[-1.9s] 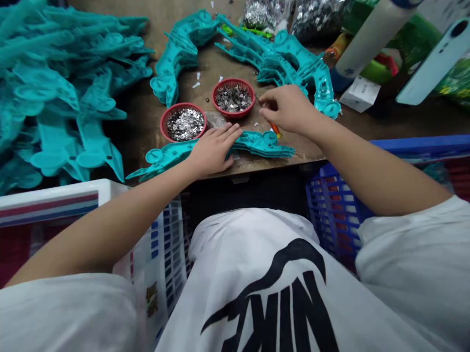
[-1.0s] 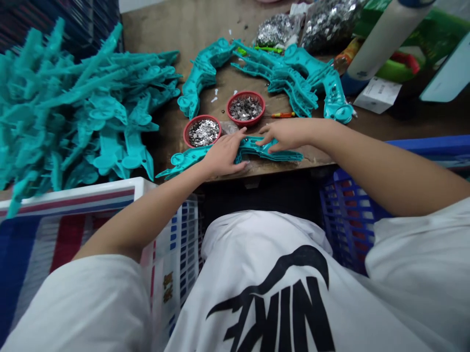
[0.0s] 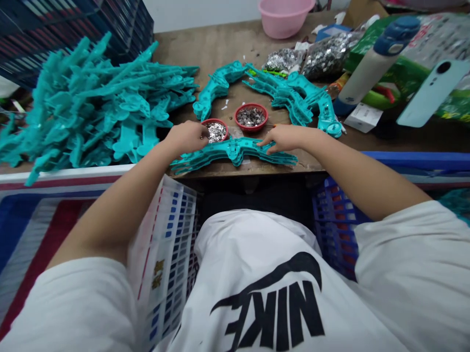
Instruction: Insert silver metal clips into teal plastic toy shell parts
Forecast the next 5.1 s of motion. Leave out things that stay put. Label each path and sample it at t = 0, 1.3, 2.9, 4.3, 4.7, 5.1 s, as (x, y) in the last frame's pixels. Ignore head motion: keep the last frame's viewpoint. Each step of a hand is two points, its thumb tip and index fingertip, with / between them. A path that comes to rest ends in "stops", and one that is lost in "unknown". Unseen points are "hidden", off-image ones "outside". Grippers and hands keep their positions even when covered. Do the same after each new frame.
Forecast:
stack of teal plastic shells: (235, 151) (236, 152) (236, 164) (440, 334) (436, 311) (455, 320)
left hand: (206, 141)/(207, 138) (220, 162)/(214, 154) (221, 157)/(222, 160) unknown
right hand: (268, 153)/(255, 146) (262, 159)/(250, 137) (245, 164)/(231, 169) (422, 322)/(448, 321) (406, 289)/(439, 300) (437, 302)/outside

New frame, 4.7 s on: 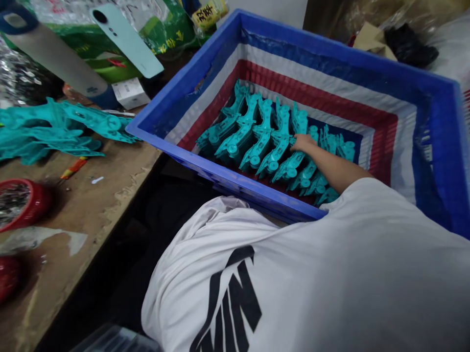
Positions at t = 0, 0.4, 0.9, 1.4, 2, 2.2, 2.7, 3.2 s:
stack of teal plastic shells: (33, 137) (33, 137) (33, 137) (33, 137) (44, 136) (40, 137) (37, 139) outside
right hand: (283, 151)/(293, 138) (287, 143)/(294, 125) (59, 128)/(32, 103) (62, 154)/(26, 141) (71, 148)/(51, 144) (69, 148)/(49, 145) (75, 161)/(56, 152) (22, 136)/outside

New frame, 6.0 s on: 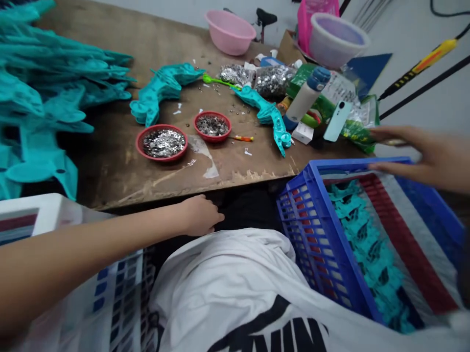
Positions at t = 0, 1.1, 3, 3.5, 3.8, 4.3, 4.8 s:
stack of teal plastic shells: (267, 111) (271, 111) hidden (389, 313) hidden hidden hidden
stack of teal plastic shells: (164, 84) (164, 84) (164, 84) (164, 84) (164, 84) (164, 84) (167, 94)
left hand: (210, 229)/(215, 223) (208, 214)/(219, 213) unknown

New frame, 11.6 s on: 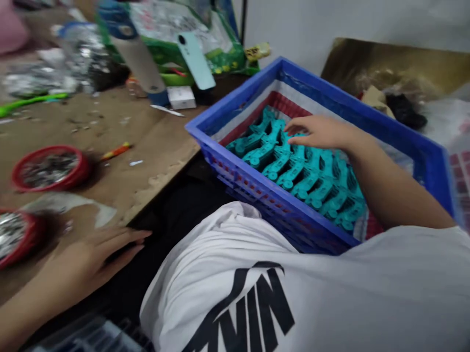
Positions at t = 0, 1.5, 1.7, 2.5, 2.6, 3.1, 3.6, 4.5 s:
single teal plastic shell: hidden hidden hidden hidden hidden (28, 225) (84, 207) (104, 206)
right hand: (286, 144)/(284, 137) (163, 197)/(145, 214) (149, 200)/(144, 209) (31, 193)/outside (42, 214)/outside (113, 186)/(117, 183) (123, 179)/(135, 169) (81, 155)/(87, 154)

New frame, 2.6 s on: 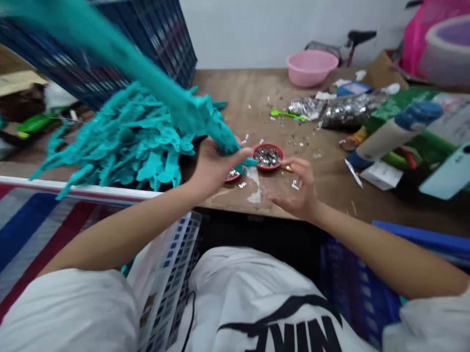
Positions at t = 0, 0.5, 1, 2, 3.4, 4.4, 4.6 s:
single teal plastic shell: (192, 113) (251, 193) (262, 198) (263, 199) (253, 192) stops
small silver metal clip: hidden hidden hidden hidden (279, 183) (284, 197) (283, 196)
left hand: (257, 149)/(234, 151) (265, 229)/(266, 233) (260, 212)/(271, 207) (253, 216)/(263, 195) (242, 159)/(236, 165) unknown
right hand: (262, 201)/(273, 170) (284, 205)/(286, 205) (290, 206)/(299, 204) (277, 158)/(279, 158) (274, 186)/(277, 182) (277, 199)/(281, 192) (274, 199)/(281, 192)

